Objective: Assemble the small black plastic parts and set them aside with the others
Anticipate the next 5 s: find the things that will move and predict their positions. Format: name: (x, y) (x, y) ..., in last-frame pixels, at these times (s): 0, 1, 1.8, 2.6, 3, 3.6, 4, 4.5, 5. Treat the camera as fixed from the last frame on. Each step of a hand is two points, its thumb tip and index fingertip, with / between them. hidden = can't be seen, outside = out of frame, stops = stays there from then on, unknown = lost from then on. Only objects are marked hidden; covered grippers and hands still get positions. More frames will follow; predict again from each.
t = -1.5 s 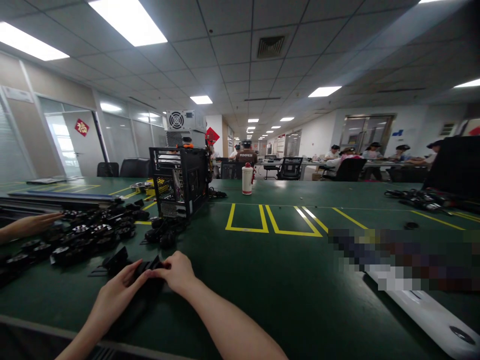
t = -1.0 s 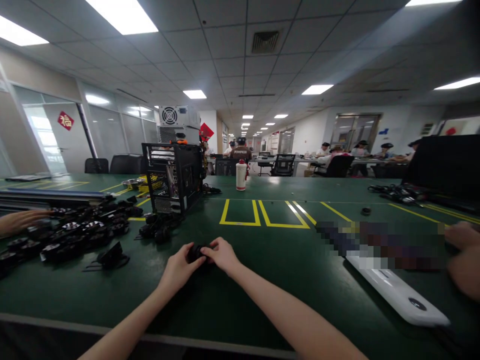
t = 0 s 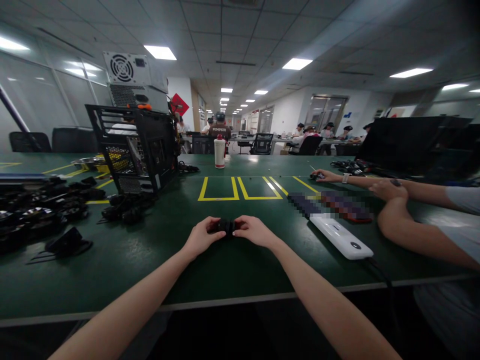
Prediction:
small black plastic assembly: (227, 227) (229, 229) (229, 229) (229, 230) (229, 229) (225, 222) stops
left hand: (224, 234)/(223, 221) (223, 233)/(225, 228) (223, 233)/(224, 230) (224, 232)/(224, 230) (224, 232)/(224, 230) (220, 225)/(221, 222) stops
right hand: (234, 235)/(233, 224) (238, 229)/(235, 228) (238, 227)/(239, 233) (237, 225)/(239, 230) (238, 232)/(237, 230) (233, 215)/(230, 219) (233, 215)/(230, 211) (232, 221)/(231, 208) (235, 214)/(231, 216)

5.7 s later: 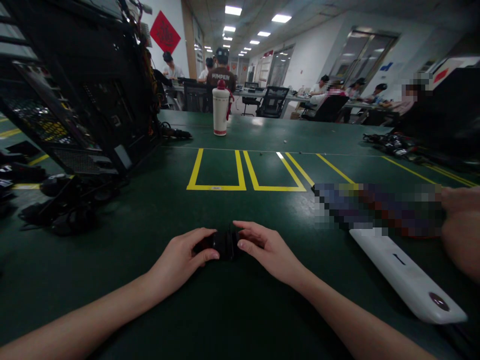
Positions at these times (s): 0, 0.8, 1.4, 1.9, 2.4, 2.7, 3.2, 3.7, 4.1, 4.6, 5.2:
right hand: (241, 245)/(233, 226) (239, 243)/(235, 244) (240, 251)/(236, 240) (241, 249)/(235, 242) (241, 250)/(235, 242) (240, 249)/(234, 238) (240, 260)/(236, 236) (240, 260)/(236, 236) (242, 245)/(235, 238) (241, 248)/(237, 227) (241, 255)/(238, 225)

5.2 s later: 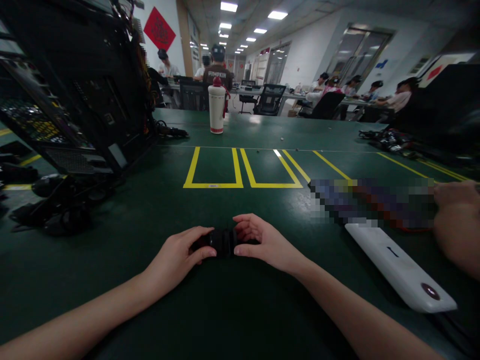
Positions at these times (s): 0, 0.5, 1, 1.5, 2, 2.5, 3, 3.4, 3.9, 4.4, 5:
right hand: (237, 251)/(234, 222) (237, 253)/(232, 232) (238, 246)/(233, 231) (239, 250)/(232, 231) (240, 238)/(234, 222) (241, 247)/(232, 230) (238, 250)/(231, 230) (238, 248)/(233, 224) (239, 253)/(233, 229) (240, 254)/(233, 229) (240, 254)/(236, 225)

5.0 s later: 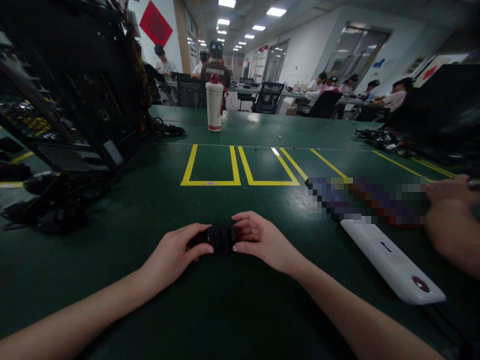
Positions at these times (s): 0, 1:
right hand: (237, 249)/(233, 221) (237, 239)/(233, 224)

